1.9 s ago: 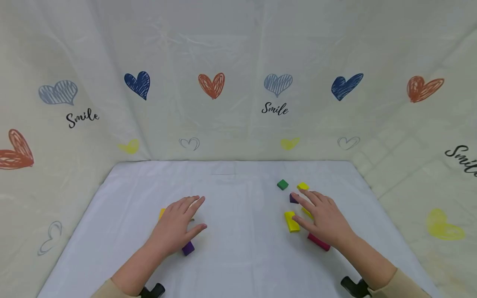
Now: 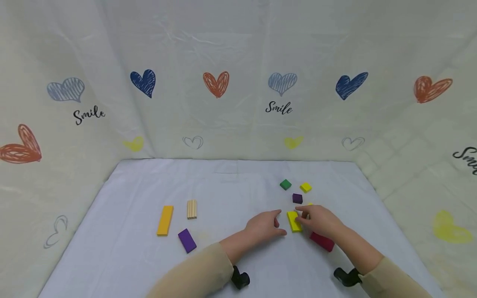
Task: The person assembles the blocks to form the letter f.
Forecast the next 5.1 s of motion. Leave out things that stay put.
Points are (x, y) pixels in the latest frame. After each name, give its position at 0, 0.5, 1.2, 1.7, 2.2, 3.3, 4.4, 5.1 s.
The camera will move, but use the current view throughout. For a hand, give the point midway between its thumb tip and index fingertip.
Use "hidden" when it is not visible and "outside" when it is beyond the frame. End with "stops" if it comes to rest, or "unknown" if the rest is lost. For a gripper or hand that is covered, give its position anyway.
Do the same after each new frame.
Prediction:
yellow rectangular block: (294, 222) (295, 221) (294, 221) (284, 221) (265, 221) (241, 228) stops
left hand: (290, 224) (298, 223) (298, 226) (289, 223) (268, 223) (245, 230) (242, 227) (210, 228)
right hand: (302, 217) (301, 218) (299, 218) (291, 218) (272, 220) (249, 227) stops

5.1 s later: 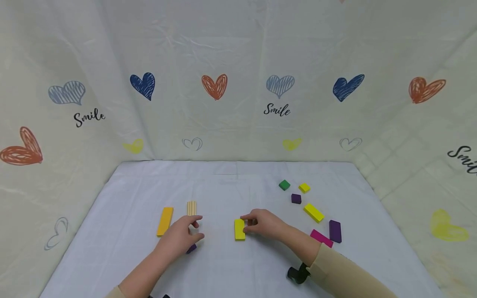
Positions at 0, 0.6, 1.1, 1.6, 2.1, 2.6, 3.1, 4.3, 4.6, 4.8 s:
purple rectangular block: (191, 248) (191, 248) (187, 241) (187, 241) (194, 231) (212, 218) (225, 208) (236, 210) stops
left hand: (210, 229) (192, 240) (194, 243) (194, 243) (201, 232) (219, 218) (233, 209) (242, 208) stops

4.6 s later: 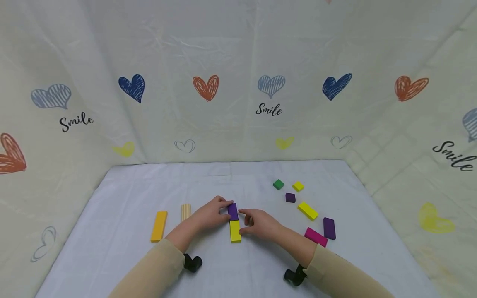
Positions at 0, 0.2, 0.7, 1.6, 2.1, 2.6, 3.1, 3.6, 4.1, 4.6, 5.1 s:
left hand: (238, 210) (239, 210) (239, 212) (239, 212) (240, 213) (236, 209) (224, 207) (202, 208) (174, 213) (166, 223) (166, 221)

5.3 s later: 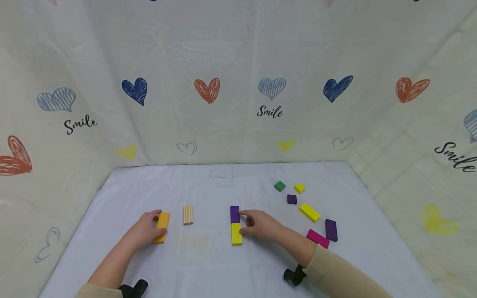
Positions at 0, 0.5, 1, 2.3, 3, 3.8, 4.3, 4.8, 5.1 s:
long orange block: (161, 228) (162, 228) (160, 228) (206, 193) (229, 192) (233, 193) (233, 194) stops
left hand: (169, 222) (169, 221) (167, 219) (211, 185) (234, 182) (238, 185) (239, 190) stops

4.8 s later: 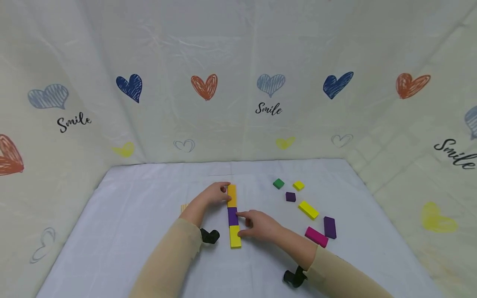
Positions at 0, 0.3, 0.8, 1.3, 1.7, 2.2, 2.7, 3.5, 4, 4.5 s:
left hand: (238, 191) (237, 192) (236, 193) (236, 196) (236, 196) (236, 196) (236, 196) (230, 190) (211, 194) (193, 203)

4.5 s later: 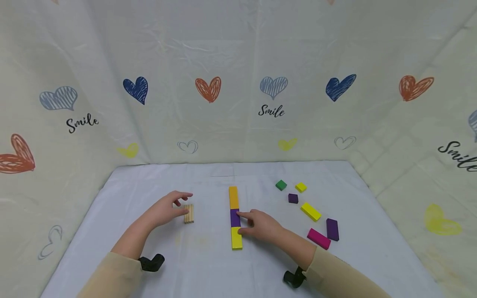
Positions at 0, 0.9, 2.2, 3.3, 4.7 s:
striped natural wood block: (189, 214) (190, 214) (194, 214) (205, 199) (220, 190)
left hand: (196, 203) (197, 214) (201, 216) (213, 200) (228, 192)

